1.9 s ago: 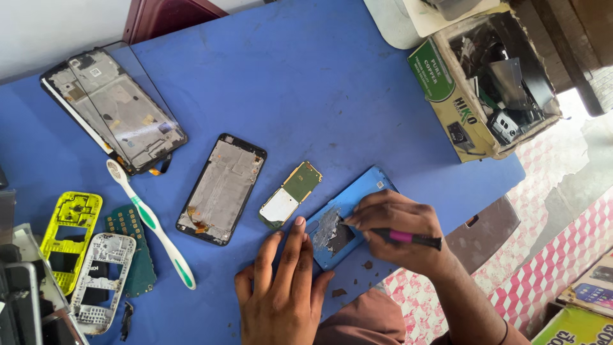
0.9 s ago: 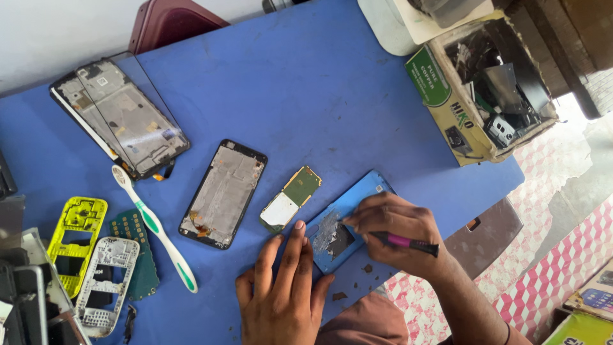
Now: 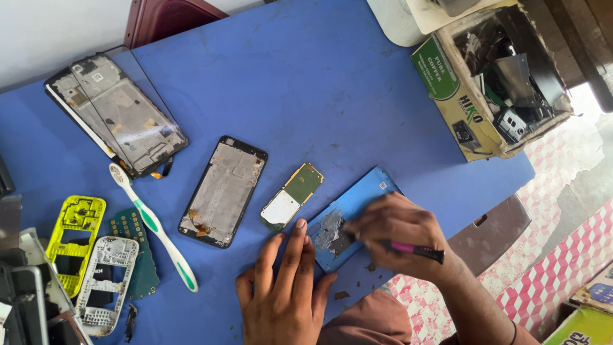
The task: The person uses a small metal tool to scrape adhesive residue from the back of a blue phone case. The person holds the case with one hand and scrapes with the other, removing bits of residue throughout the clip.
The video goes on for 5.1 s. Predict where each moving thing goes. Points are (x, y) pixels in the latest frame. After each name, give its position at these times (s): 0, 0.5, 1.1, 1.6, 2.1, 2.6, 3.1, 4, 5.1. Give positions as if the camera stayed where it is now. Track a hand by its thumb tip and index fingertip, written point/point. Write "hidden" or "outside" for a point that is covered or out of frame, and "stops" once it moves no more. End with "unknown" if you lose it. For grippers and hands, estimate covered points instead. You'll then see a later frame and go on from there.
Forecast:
pink and black screwdriver: (397, 246) (394, 252) (393, 246) (396, 252) (396, 272) (392, 277) (394, 273) (397, 271) (406, 258)
right hand: (364, 240)/(365, 238) (366, 248)/(362, 245) (359, 247)/(358, 245) (368, 251)/(363, 246) (366, 264)/(365, 265) (360, 273)/(361, 272) (367, 263)/(362, 264) (370, 261)/(365, 262) (374, 249)/(375, 249)

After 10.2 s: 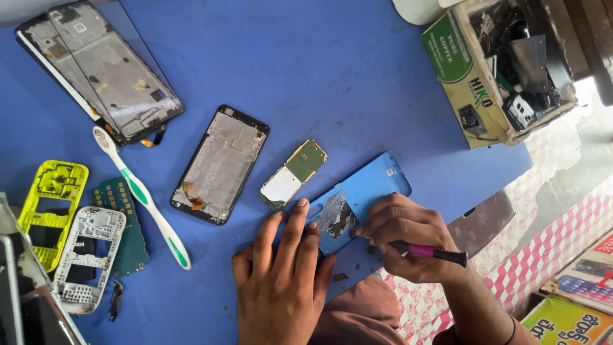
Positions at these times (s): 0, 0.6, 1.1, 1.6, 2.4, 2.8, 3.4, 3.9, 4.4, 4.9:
pink and black screwdriver: (413, 248) (412, 247) (407, 240) (406, 229) (416, 220) (419, 224) (426, 217) (420, 232) (421, 228) (421, 227)
left hand: (332, 257)/(309, 227) (331, 258)/(308, 228) (331, 259)/(307, 229) (327, 258)/(304, 228) (327, 259)/(307, 230) (330, 261)/(310, 229) (341, 259)/(325, 232) (361, 237)/(354, 218) (343, 236)/(352, 231) (345, 239)/(356, 236)
right hand: (381, 243)/(380, 242) (378, 239)/(378, 240) (372, 229)/(375, 229) (377, 222)/(375, 218) (382, 215)/(381, 213) (387, 220)/(385, 216) (398, 220)/(401, 211) (386, 239)/(394, 230) (393, 239)/(395, 231) (397, 235)/(397, 230)

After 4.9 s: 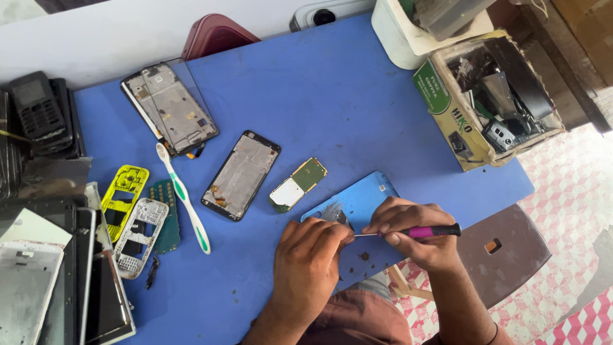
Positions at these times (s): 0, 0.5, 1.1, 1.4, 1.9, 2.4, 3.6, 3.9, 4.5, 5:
pink and black screwdriver: (410, 232) (414, 228) (408, 228) (408, 228) (410, 233) (429, 217) (436, 221) (430, 219) (451, 212) (438, 212)
blue phone back case: (350, 209) (351, 209) (352, 209) (354, 206) (353, 205) (355, 206) (357, 223) stops
left hand: (341, 238)/(346, 233) (341, 232)/(338, 230) (344, 231)/(342, 230) (342, 229)/(344, 226) (352, 240)/(348, 234) (338, 238)/(343, 230) (297, 208)/(308, 184) (251, 30)/outside (272, 230)/(263, 225) (348, 281)/(305, 230)
right hand: (387, 237)/(388, 234) (392, 231)/(393, 228) (385, 233)/(385, 228) (384, 234)/(384, 226) (389, 243)/(386, 233) (418, 221)/(411, 215) (409, 219)/(412, 212) (406, 218)/(410, 212) (438, 230)/(420, 199) (412, 207)/(412, 197)

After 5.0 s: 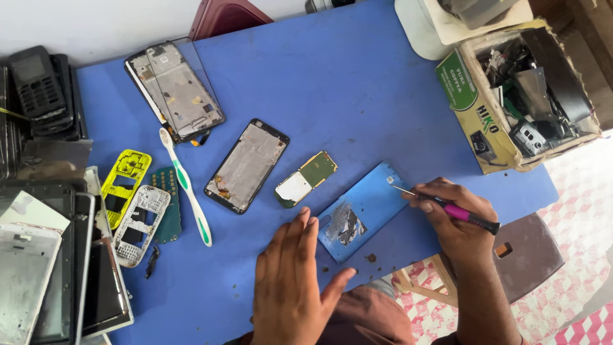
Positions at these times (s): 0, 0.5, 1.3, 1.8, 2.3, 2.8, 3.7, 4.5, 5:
pink and black screwdriver: (447, 207) (431, 219) (415, 245) (419, 244) (418, 246) (418, 242) (420, 246) stops
blue phone back case: (362, 211) (364, 212) (368, 206) (369, 209) (370, 208) (371, 210) (374, 211) stops
left hand: (349, 270)/(309, 217) (346, 266)/(314, 212) (346, 261)/(327, 217) stops
right hand: (420, 199)/(421, 189) (405, 216)/(409, 206) (387, 245)/(388, 238) (387, 239)/(391, 238) (383, 239)/(393, 239) (383, 241)/(393, 239) (387, 242)/(392, 243) stops

